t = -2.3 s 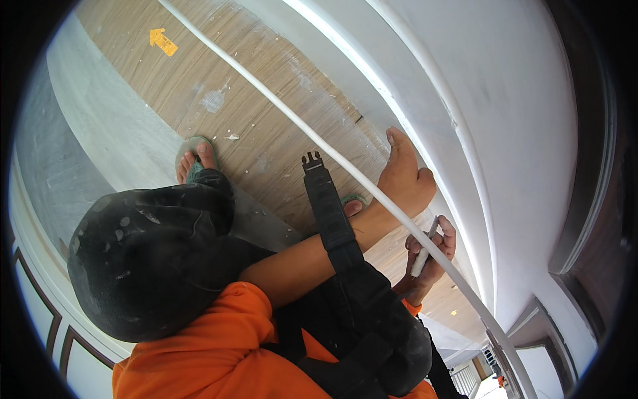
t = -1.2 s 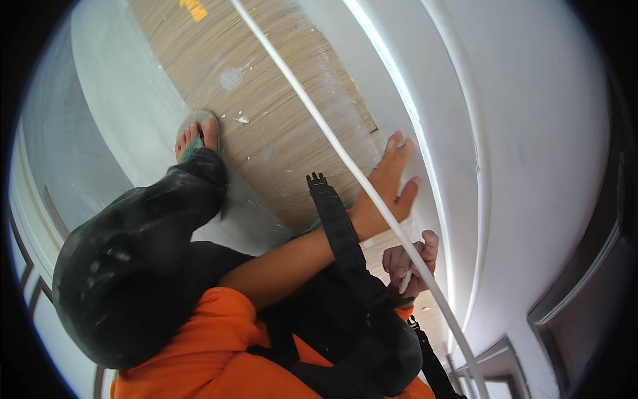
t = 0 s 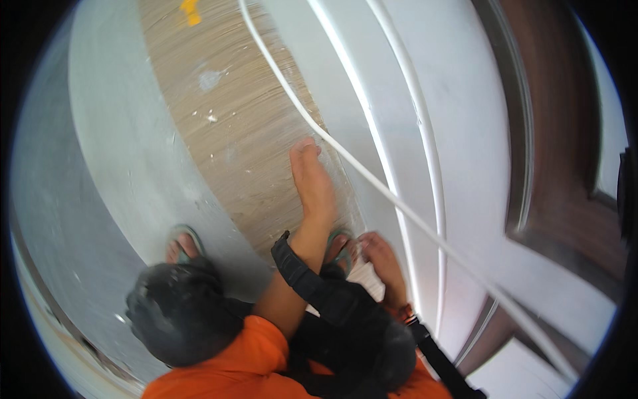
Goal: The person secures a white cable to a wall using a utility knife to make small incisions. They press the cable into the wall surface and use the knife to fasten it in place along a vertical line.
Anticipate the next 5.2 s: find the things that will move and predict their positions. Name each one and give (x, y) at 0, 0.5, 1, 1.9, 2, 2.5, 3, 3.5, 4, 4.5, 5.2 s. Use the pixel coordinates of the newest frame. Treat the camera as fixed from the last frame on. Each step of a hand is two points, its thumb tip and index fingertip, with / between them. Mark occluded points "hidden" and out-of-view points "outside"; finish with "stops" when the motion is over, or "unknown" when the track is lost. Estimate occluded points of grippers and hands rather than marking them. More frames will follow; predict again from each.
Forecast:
utility knife with white-wrapped handle: (359, 255) (369, 269) (384, 242) (389, 264) stops
left hand: (308, 145)/(311, 139) (308, 175)/(319, 167) (351, 177)/(344, 167) (377, 174)/(361, 149) (376, 166)/(360, 142) (370, 146)/(353, 128) (373, 151)/(350, 125) (375, 145)/(350, 120) (377, 165)/(357, 140) (372, 155)/(354, 133) (373, 168)/(365, 146)
right hand: (362, 244)/(357, 242) (367, 277)/(366, 262) (379, 254)/(379, 244) (380, 270)/(379, 263) stops

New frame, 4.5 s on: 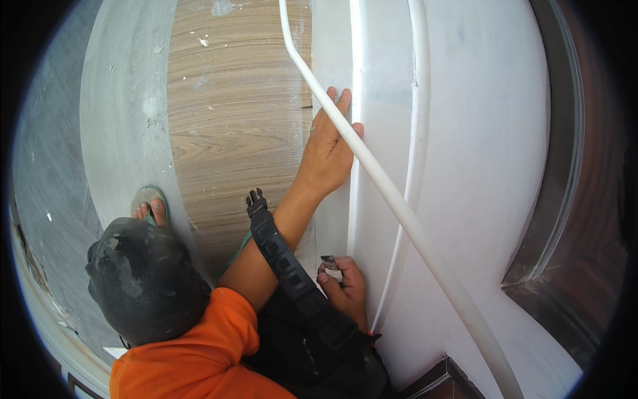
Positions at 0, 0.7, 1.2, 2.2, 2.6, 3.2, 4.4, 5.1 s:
utility knife with white-wrapped handle: (332, 269) (332, 271) (332, 270) (331, 272) (334, 272) (335, 272) (339, 266) (333, 214)
left hand: (357, 126)/(346, 96) (352, 142)/(352, 113) (358, 121)/(350, 92) (359, 123)/(351, 94) (356, 128)/(350, 100) (369, 116)/(351, 87) (366, 171)/(349, 129) (359, 187)/(365, 176)
right hand: (320, 275)/(322, 264) (320, 276)/(324, 265) (321, 276)/(324, 266) (320, 278)/(323, 268) (321, 278)/(326, 268) (322, 277)/(326, 267) (323, 274)/(326, 262) (324, 215)/(335, 206)

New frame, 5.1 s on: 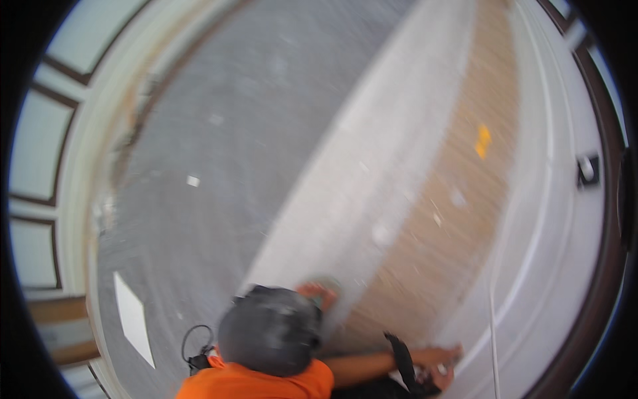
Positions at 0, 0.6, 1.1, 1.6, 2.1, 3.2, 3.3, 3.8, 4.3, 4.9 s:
utility knife with white-wrapped handle: (440, 370) hidden hidden hidden hidden hidden hidden (455, 365) (459, 363) (459, 360)
left hand: (456, 359)/(461, 352) (481, 328)/(485, 309) (487, 306)/(486, 295) (499, 320)/(495, 309) (496, 298)/(488, 281) (481, 313)/(474, 296) (482, 324)/(481, 308) (485, 341)/(492, 302) (484, 341)/(491, 295) (486, 338)/(494, 310)
right hand: (436, 369)/(442, 365) (434, 364)/(446, 358) (432, 368)/(446, 360) (433, 375)/(446, 369) (430, 362)/(441, 354) (426, 335)/(436, 326) (432, 340)/(442, 331) (446, 364)/(455, 355) stops

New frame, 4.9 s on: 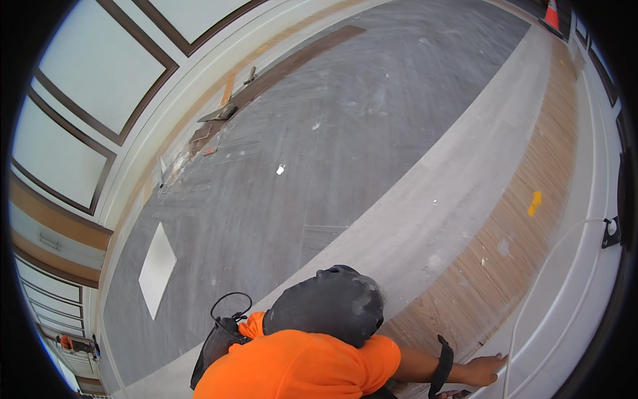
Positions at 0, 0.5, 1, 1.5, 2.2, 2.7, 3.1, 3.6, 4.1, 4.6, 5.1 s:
utility knife with white-wrapped handle: (459, 395) outside (455, 397) (459, 395) outside outside stops
left hand: (491, 378)/(506, 354) (498, 374)/(511, 345) (502, 372)/(513, 342) (500, 376)/(501, 367) (498, 370)/(511, 346) (503, 365)/(509, 338) (502, 365)/(505, 343) (504, 365)/(499, 357) (502, 364)/(487, 360) (502, 365)/(479, 366) (502, 366)/(503, 353)
right hand: (448, 390)/(455, 387) (447, 391)/(453, 388) (447, 391)/(454, 389) (447, 392)/(453, 390) (439, 397)/(444, 396) (433, 397)/(438, 396) (433, 396)/(438, 393) (430, 396)/(436, 395) (432, 392)/(438, 389) (428, 394)/(431, 395) (428, 396)/(435, 396)

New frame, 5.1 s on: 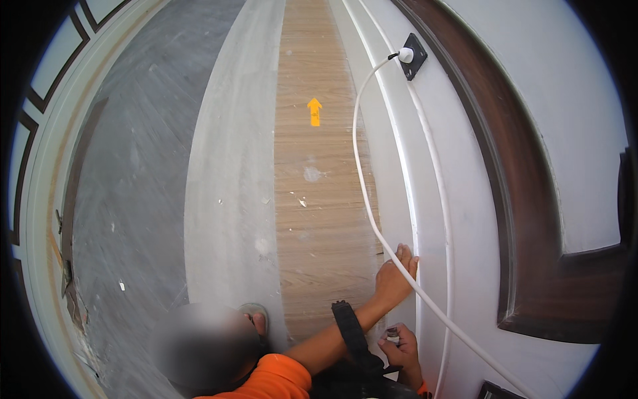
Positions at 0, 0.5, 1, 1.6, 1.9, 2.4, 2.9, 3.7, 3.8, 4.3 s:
utility knife with white-wrapped handle: (393, 336) (397, 341) (400, 338) (407, 334) (408, 334) (412, 332) stops
left hand: (415, 259)/(405, 247) (413, 253)/(393, 229) (412, 255)/(403, 231) (408, 257)/(394, 236) (410, 253)/(395, 232) (414, 256)/(398, 235) (414, 267)/(411, 247) (407, 203)/(405, 179) (407, 199)/(404, 176) (411, 230)/(391, 218)
right hand: (378, 342)/(383, 337) (383, 346)/(387, 337) (388, 343)/(393, 340) (395, 338)/(399, 335) (397, 338)/(398, 334) (400, 335)/(400, 334) stops

